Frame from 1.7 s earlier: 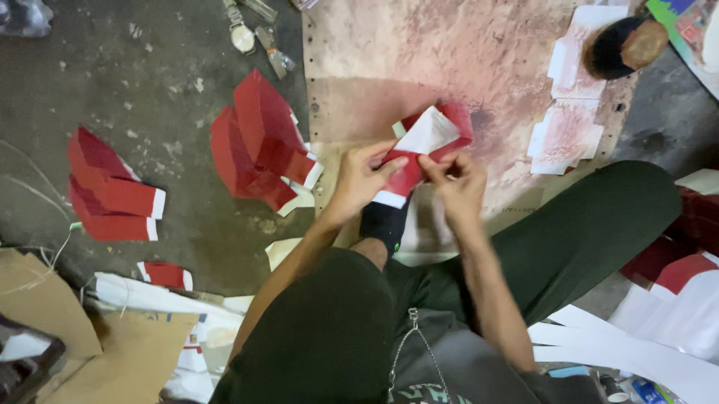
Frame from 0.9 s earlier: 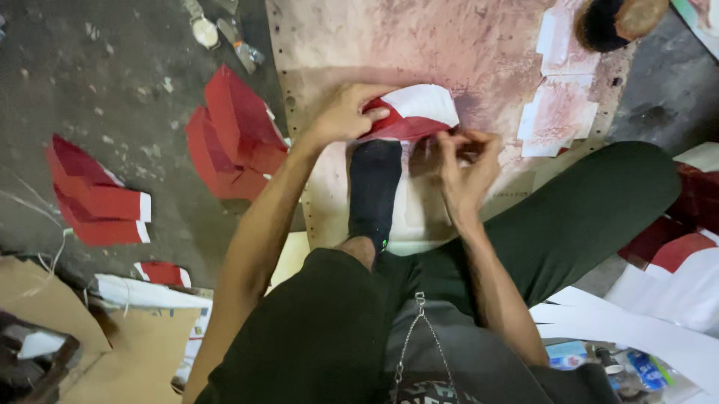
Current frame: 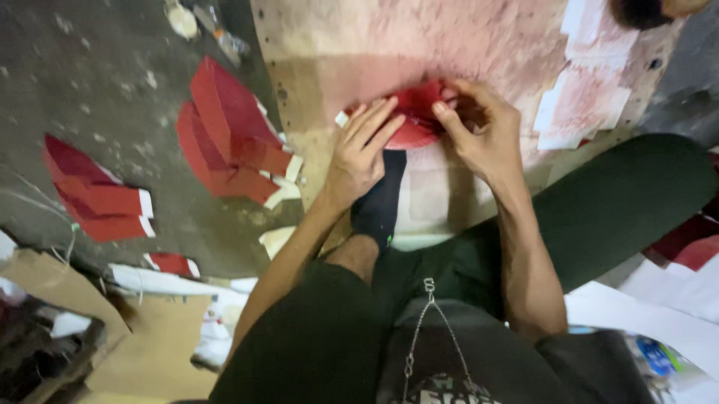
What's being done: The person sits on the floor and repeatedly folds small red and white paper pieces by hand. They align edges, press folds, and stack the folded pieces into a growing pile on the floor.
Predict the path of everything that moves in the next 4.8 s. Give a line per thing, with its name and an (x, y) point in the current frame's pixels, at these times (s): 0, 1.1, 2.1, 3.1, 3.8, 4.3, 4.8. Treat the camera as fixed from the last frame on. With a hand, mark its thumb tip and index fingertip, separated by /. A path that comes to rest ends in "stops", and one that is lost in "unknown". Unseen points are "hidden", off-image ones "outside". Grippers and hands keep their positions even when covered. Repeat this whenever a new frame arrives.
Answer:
red and white paper piece: (413, 114) (413, 134) (416, 131) (415, 111) (414, 114) (415, 121) (413, 129)
left hand: (379, 152)/(400, 124) (396, 162)/(408, 127) (399, 167)/(401, 128) (402, 168)/(401, 129) (403, 171)/(401, 131) (400, 171)/(398, 133) (403, 163)/(391, 121)
right hand: (438, 112)/(450, 88) (431, 131)/(448, 113) (432, 119)/(448, 109) (427, 128)/(444, 112) (424, 132)/(441, 118) (432, 126)/(443, 112) (423, 119)/(433, 102)

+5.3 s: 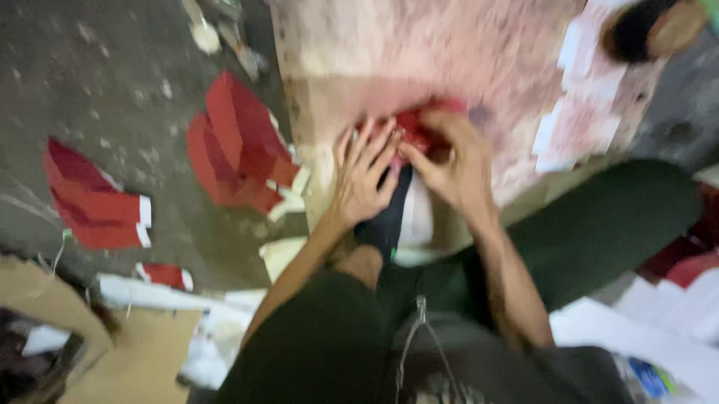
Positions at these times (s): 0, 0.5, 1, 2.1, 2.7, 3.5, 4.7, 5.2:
red and white paper piece: (418, 130) (412, 110) (412, 120) (397, 127) (392, 155) (387, 137) (404, 135) (409, 129)
left hand: (395, 163)/(397, 129) (396, 161)/(397, 127) (396, 167)/(392, 127) (395, 172)/(389, 134) (387, 184)/(374, 145) (376, 169)/(357, 129) (380, 166)/(372, 140) (380, 169)/(374, 142)
right hand: (424, 132)/(438, 114) (421, 123)/(433, 110) (427, 123)/(432, 109) (410, 134)/(422, 116) (403, 136)/(407, 119) (395, 122)/(405, 111) (396, 135)/(404, 114) (391, 137)/(403, 113)

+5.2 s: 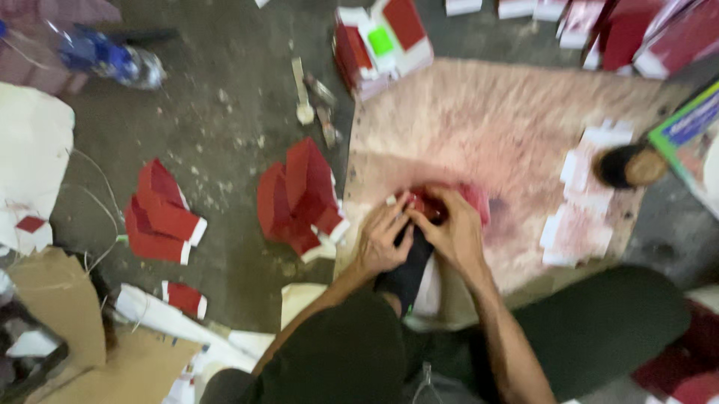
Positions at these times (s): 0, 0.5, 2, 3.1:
red and white paper piece: (438, 204) (441, 198) (457, 207) (438, 210)
left hand: (410, 232)/(410, 210) (412, 225)/(412, 198) (440, 255)/(452, 213) (442, 224)/(449, 222)
right hand: (424, 208)/(435, 192) (427, 202)/(441, 182) (481, 207)/(492, 203) (457, 210)/(469, 189)

